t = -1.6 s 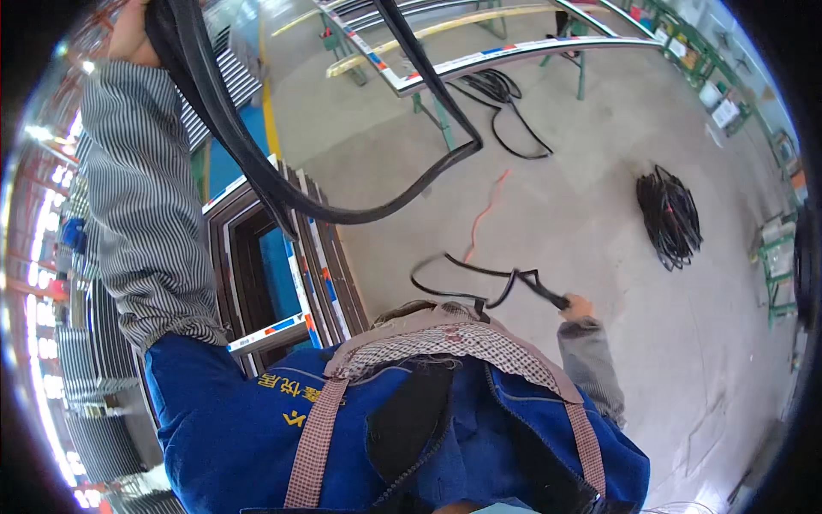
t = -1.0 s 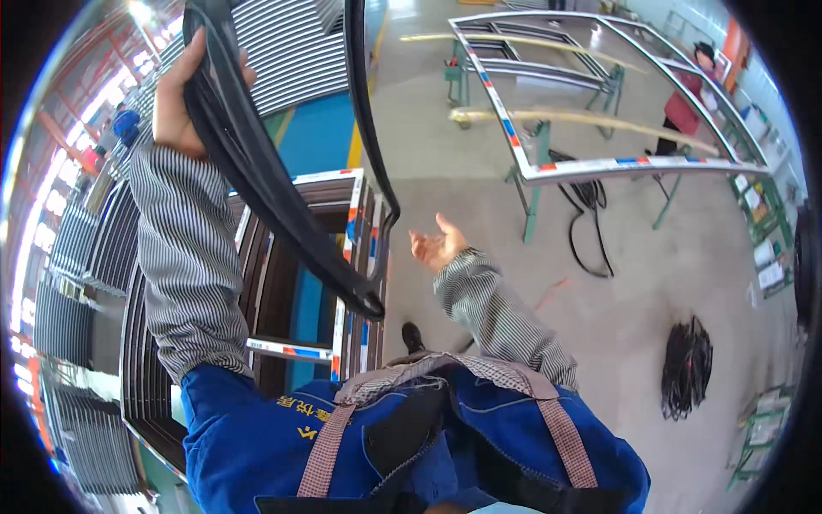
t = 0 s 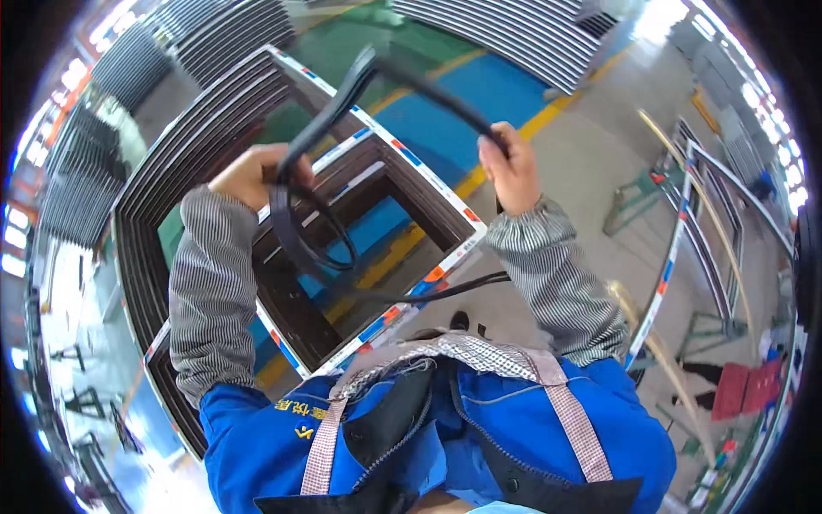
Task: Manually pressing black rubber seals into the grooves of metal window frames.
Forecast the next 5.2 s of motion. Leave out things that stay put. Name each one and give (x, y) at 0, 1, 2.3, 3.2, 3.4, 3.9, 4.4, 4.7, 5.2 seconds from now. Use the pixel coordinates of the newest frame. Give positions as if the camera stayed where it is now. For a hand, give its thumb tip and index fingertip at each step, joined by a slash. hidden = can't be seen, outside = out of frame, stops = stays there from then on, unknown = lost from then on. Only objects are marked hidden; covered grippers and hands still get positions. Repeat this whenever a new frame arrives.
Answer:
black rubber seal loop: (327, 167) (222, 114) (254, 97) (400, 187) (405, 190) (399, 192) stops
right hand: (475, 141)/(475, 150) (378, 71)/(392, 65) (413, 58)/(424, 53) (453, 219)/(457, 218) (451, 216)/(455, 215) (457, 215)/(459, 216) (454, 219)/(455, 211) stops

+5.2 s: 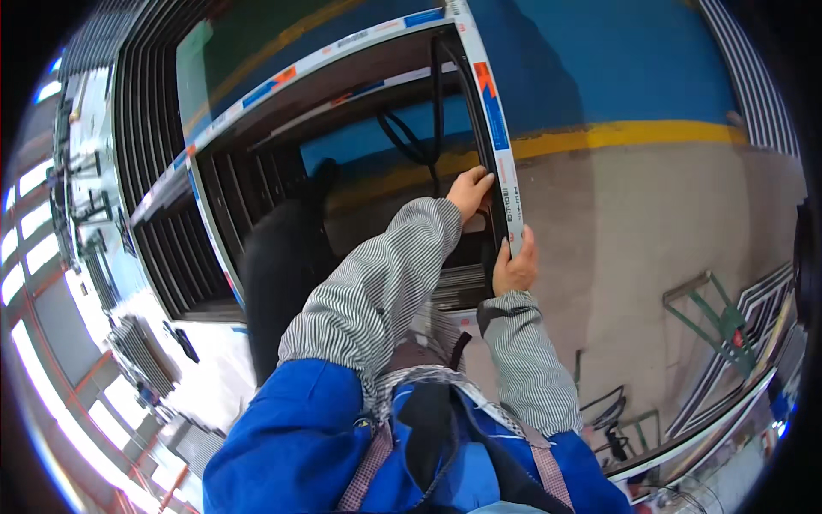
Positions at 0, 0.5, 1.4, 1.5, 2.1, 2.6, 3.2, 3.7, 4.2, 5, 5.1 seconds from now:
black rubber seal loop: (452, 148) (454, 146) (449, 136) (451, 132) (471, 127) (476, 122) (491, 119) (460, 100) (448, 94) (480, 110) (479, 113)
left hand: (495, 177)/(497, 184) (494, 187)/(491, 198) (497, 183)/(491, 193) (496, 183)/(489, 193) (506, 180)/(498, 193) (516, 174)/(510, 188) (474, 148)/(470, 121) (428, 97)/(443, 95) (413, 81)/(434, 70) (497, 100)/(496, 108) (498, 101)/(499, 107)
right hand: (508, 246)/(529, 230) (504, 259)/(529, 249) (506, 249)/(538, 242) (503, 245)/(532, 243) (514, 222)/(539, 235) (528, 219)/(552, 233) (521, 204)/(541, 187) (508, 160)/(513, 136) (495, 170)/(502, 161) (501, 164)/(508, 154) (500, 165)/(506, 156)

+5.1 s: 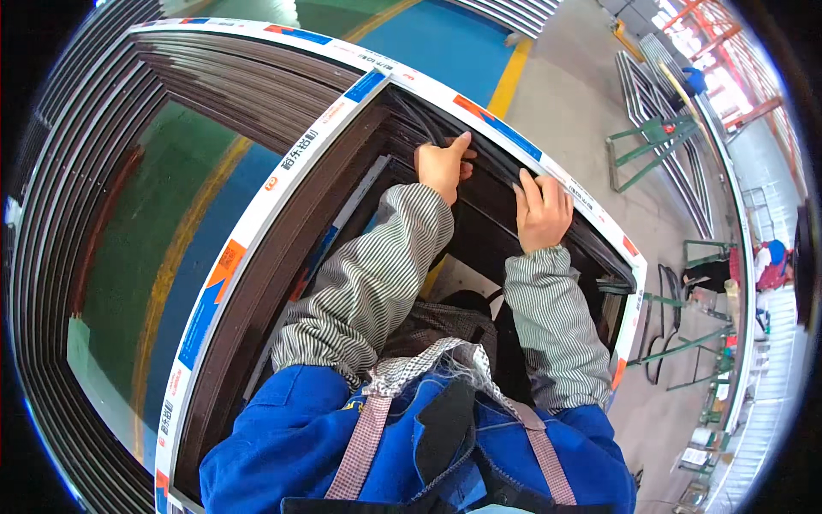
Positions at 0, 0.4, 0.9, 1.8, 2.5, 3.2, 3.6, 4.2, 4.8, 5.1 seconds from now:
black rubber seal loop: (469, 154) (472, 150) (458, 146) (412, 149) (399, 169) (395, 154) (571, 233) stops
left hand: (466, 135)/(467, 143) (464, 134)/(463, 140) (453, 133)/(452, 139) (388, 143)/(381, 126) (378, 120)/(377, 109) (376, 108)/(377, 98) (421, 150)/(381, 114) (559, 183)/(555, 155) (530, 185)/(533, 160) (531, 187)/(534, 159)
right hand: (520, 185)/(524, 169) (508, 170)/(521, 144) (478, 147)/(491, 108) (433, 118)/(448, 81) (405, 92)/(420, 71) (401, 96)/(420, 77) (530, 196)/(562, 146) (570, 400)/(588, 389) (555, 405)/(583, 395) (576, 380)/(607, 365)

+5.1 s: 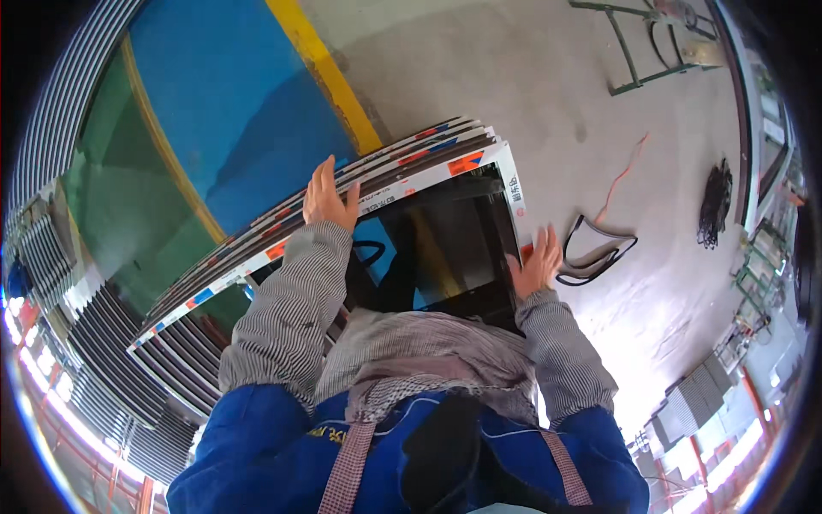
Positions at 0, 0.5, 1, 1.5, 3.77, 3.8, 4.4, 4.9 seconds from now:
black rubber seal loop: (392, 225) (392, 225) (392, 225) (392, 225) (439, 312) (440, 326) (478, 387) (500, 349)
left hand: (352, 180)/(329, 154) (361, 185)/(336, 156) (354, 180)/(330, 148) (381, 258)/(341, 266) (525, 336)/(507, 347) (520, 344)/(506, 349) (486, 393)/(472, 382) (505, 360)/(491, 360)
right hand: (510, 253)/(536, 225) (423, 193)/(422, 160) (415, 197)/(397, 171) (415, 186)/(402, 162) (477, 301)/(470, 296) (478, 315)/(471, 309) (518, 364)/(536, 358) (524, 339)/(518, 331)

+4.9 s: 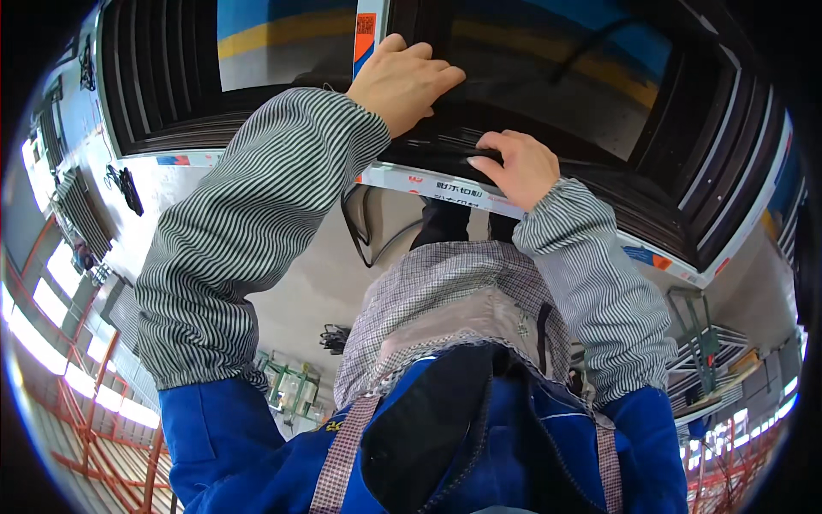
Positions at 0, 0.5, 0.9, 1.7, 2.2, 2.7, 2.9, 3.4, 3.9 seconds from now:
black rubber seal loop: (495, 116) (506, 125) (503, 129) (477, 127) (484, 127) (465, 113) (459, 107) (464, 122) (470, 98)
left hand: (431, 103)/(451, 76) (400, 85)/(433, 61) (427, 113)/(453, 95) (420, 173)/(434, 162) (450, 176)/(453, 168) (445, 223)/(454, 193) (480, 208)/(471, 166) (451, 181)/(418, 152) (438, 118)/(433, 87)
right hand: (478, 162)/(487, 152) (482, 169)/(481, 166) (484, 175)/(485, 171) (477, 183)/(480, 175) (464, 209)/(466, 174) (475, 126)/(466, 86) (464, 111)/(453, 86) (424, 103)/(445, 91) (478, 122)/(475, 88)

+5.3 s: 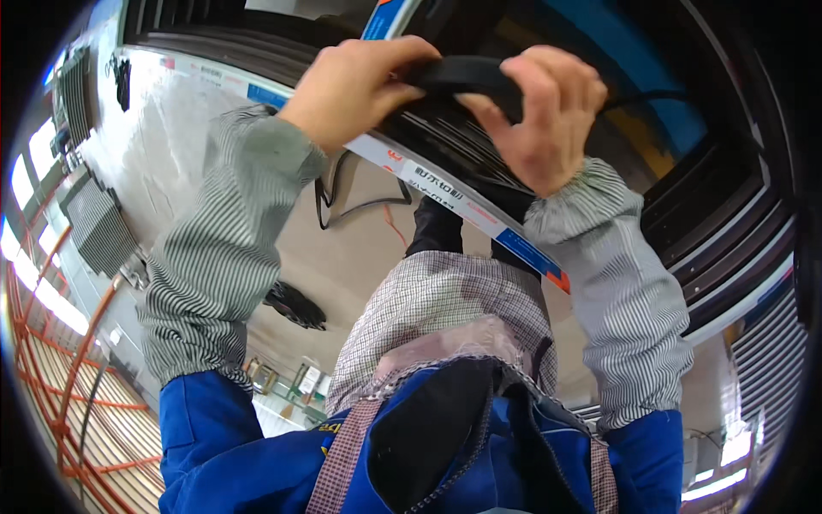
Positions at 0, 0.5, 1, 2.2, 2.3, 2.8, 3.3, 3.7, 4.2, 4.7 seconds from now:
black rubber seal loop: (475, 84) (420, 88) (443, 90) (436, 68) (436, 70) (457, 89) (460, 95) (584, 56) (564, 65) (565, 108)
left hand: (416, 88)/(430, 54) (433, 156)/(366, 118) (468, 131)/(423, 119) (384, 70)/(346, 29) (390, 62)/(345, 18) (389, 59)/(350, 6) (402, 62)/(367, 28) (398, 69)/(345, 9) (376, 66)/(324, 10) (400, 74)/(348, 14)
right hand: (462, 103)/(483, 53) (494, 81)/(459, 47) (425, 49)/(416, 37) (408, 38)/(419, 15) (407, 39)/(419, 19) (409, 30)/outside (400, 26)/(373, 16) (631, 93)/(636, 50) (629, 80)/(623, 60) (615, 119)/(609, 111)

